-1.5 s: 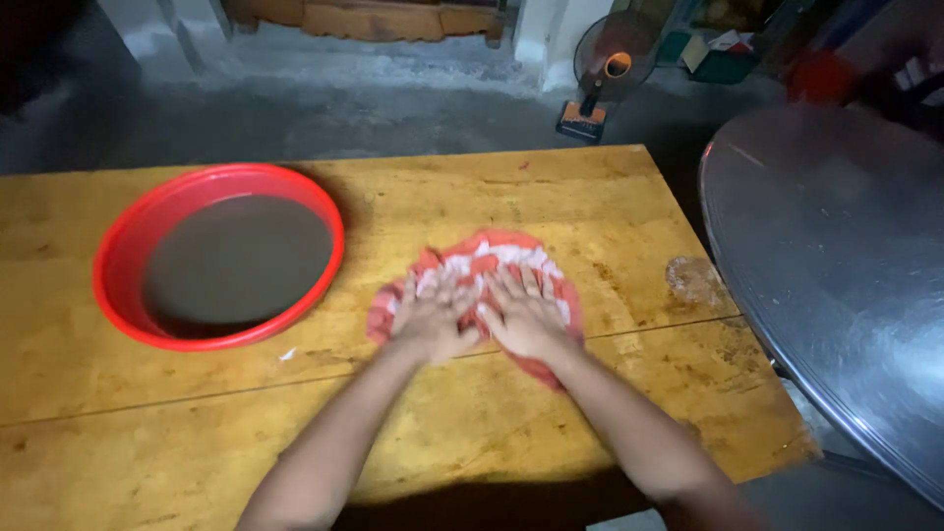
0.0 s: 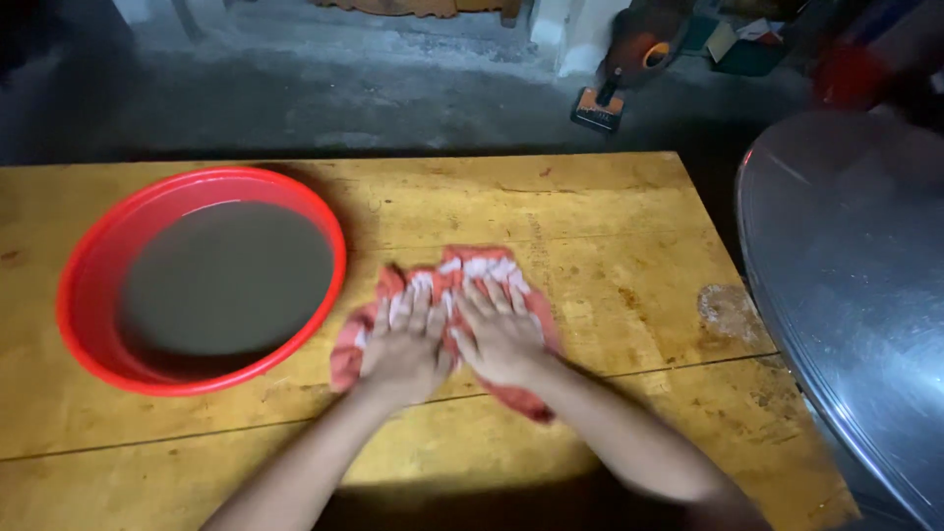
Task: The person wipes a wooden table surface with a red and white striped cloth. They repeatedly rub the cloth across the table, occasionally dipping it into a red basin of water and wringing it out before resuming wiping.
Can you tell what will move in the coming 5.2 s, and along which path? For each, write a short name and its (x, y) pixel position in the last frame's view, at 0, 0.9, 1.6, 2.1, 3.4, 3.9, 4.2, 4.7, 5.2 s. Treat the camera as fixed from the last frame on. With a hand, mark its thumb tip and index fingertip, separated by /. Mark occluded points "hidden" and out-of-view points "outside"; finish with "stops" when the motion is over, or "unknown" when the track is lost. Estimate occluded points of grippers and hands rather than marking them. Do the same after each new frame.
red and white striped cloth: (450, 322) (455, 233) (512, 256) (517, 230) (483, 320) (457, 463) (411, 369) (381, 523) (333, 418)
left hand: (445, 349)/(440, 302) (452, 256)/(445, 229) (508, 262)/(506, 232) (512, 229)/(504, 205) (479, 350)/(474, 309) outside/(446, 484) (407, 404)/(400, 354) outside/(370, 530) (338, 454)/(311, 397)
right hand: (460, 333)/(459, 295) (468, 251)/(470, 224) (520, 265)/(527, 239) (528, 237)/(534, 210) (487, 341)/(498, 307) outside/(478, 474) (405, 406)/(425, 350) outside/(395, 520) (325, 451)/(328, 372)

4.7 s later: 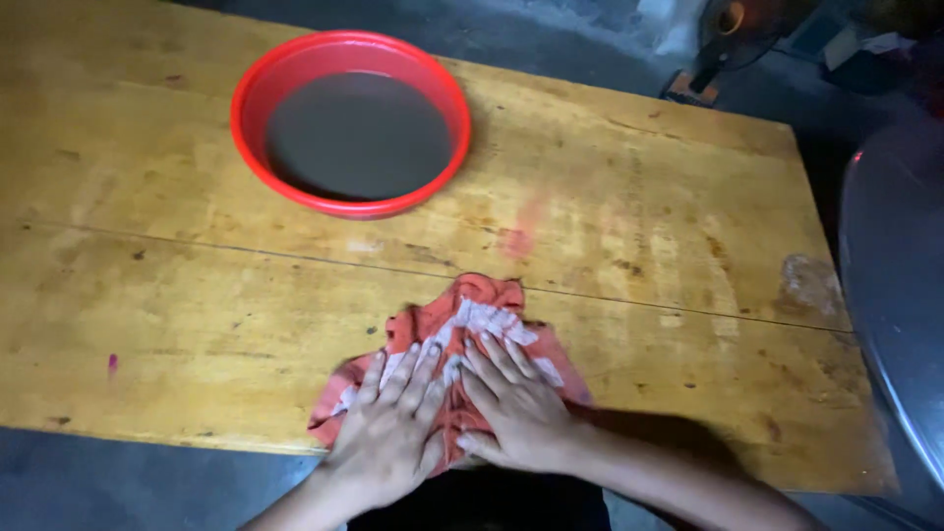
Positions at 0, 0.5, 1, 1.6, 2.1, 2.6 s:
red and white striped cloth: (451, 363) (422, 268) (504, 337) (575, 367) (766, 387) (699, 414)
left hand: (448, 437)/(444, 364) (421, 300)/(407, 246) (440, 392)/(448, 337) (518, 334)/(512, 285) (521, 365)/(520, 303) (602, 364)/(606, 313)
right hand: (460, 436)/(463, 365) (412, 293)/(425, 228) (515, 401)/(502, 350) (511, 402)/(515, 360) (748, 384)/(770, 355) (699, 413)/(701, 409)

